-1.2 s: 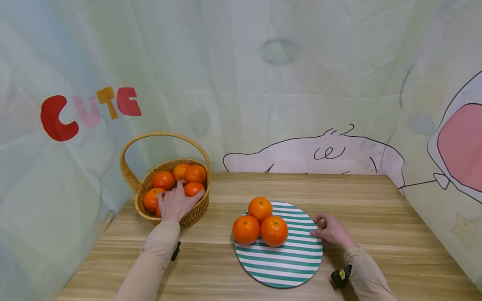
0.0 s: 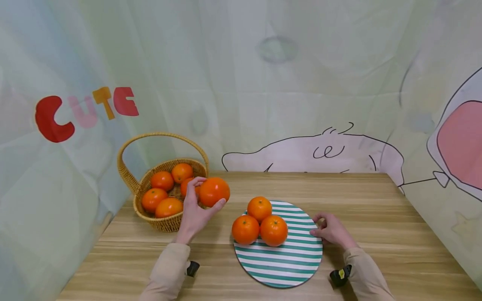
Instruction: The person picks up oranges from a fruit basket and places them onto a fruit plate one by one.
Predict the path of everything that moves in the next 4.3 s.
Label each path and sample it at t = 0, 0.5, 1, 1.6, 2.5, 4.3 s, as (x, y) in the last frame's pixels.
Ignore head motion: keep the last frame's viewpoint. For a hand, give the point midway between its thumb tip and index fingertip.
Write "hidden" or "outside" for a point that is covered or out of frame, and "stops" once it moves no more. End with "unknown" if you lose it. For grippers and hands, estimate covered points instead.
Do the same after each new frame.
large orange: (214, 192) (226, 200) (239, 214) (251, 232) (257, 246) (261, 259)
left hand: (207, 188) (223, 198) (239, 210) (248, 228) (253, 243) (257, 257)

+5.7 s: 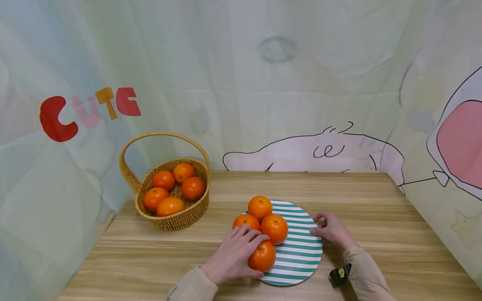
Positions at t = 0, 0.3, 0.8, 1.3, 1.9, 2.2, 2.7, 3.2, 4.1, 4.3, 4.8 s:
yellowish orange: (171, 208) (171, 208) (171, 208) (173, 207) (175, 205) (176, 205) (177, 204) (178, 204) (181, 203) (182, 202) (182, 197)
left hand: (257, 254) (257, 252) (214, 195) (179, 182) (181, 188) (183, 191) (183, 195) (182, 194) (183, 195) (183, 194) (181, 190)

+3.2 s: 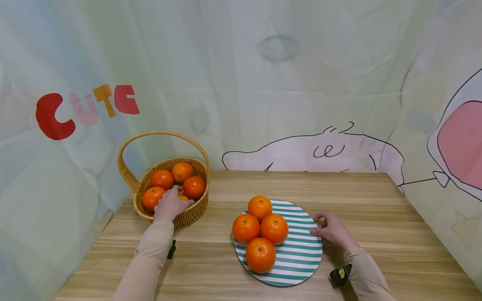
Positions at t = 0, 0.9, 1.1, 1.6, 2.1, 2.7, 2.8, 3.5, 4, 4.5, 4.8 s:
yellowish orange: (177, 204) (180, 203) (181, 202) (181, 197) (180, 194) (176, 189) (175, 188) (182, 177) (194, 176) (211, 173) (225, 170)
left hand: (181, 194) (182, 195) (182, 193) (180, 190) (175, 187) (172, 184) (171, 183) (177, 175) (190, 174) (206, 170) (219, 168)

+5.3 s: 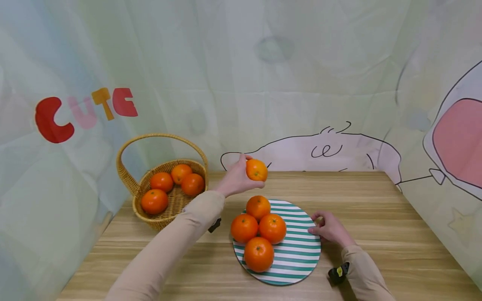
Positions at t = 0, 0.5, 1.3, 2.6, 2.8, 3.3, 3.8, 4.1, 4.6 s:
yellowish orange: (255, 171) (275, 185) (285, 201) (285, 208) stops
left hand: (249, 171) (268, 184) (278, 200) (279, 204) (279, 204) (279, 198) (235, 173) (199, 169) (189, 174)

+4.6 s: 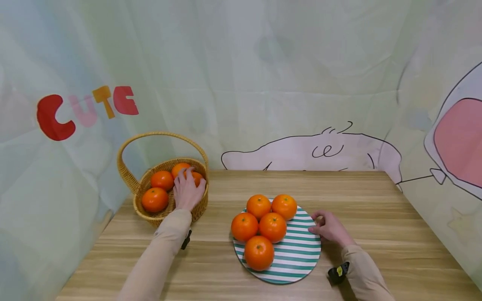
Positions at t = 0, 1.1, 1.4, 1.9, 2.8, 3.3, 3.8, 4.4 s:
left hand: (190, 173) (193, 176) (193, 177) (191, 178) (188, 183) (187, 187) (188, 183) (187, 176)

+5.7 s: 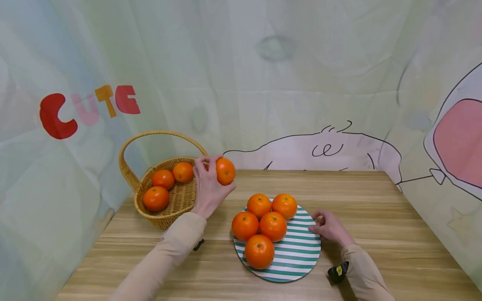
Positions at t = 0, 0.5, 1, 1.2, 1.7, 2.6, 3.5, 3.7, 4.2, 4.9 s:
reddish orange: (223, 171) (243, 180) (259, 190) (264, 195) (273, 206) (282, 222) (293, 242) (294, 245) (294, 251) (293, 255)
left hand: (219, 169) (239, 177) (254, 187) (258, 192) (268, 203) (276, 218) (287, 238) (288, 241) (289, 248) (287, 252)

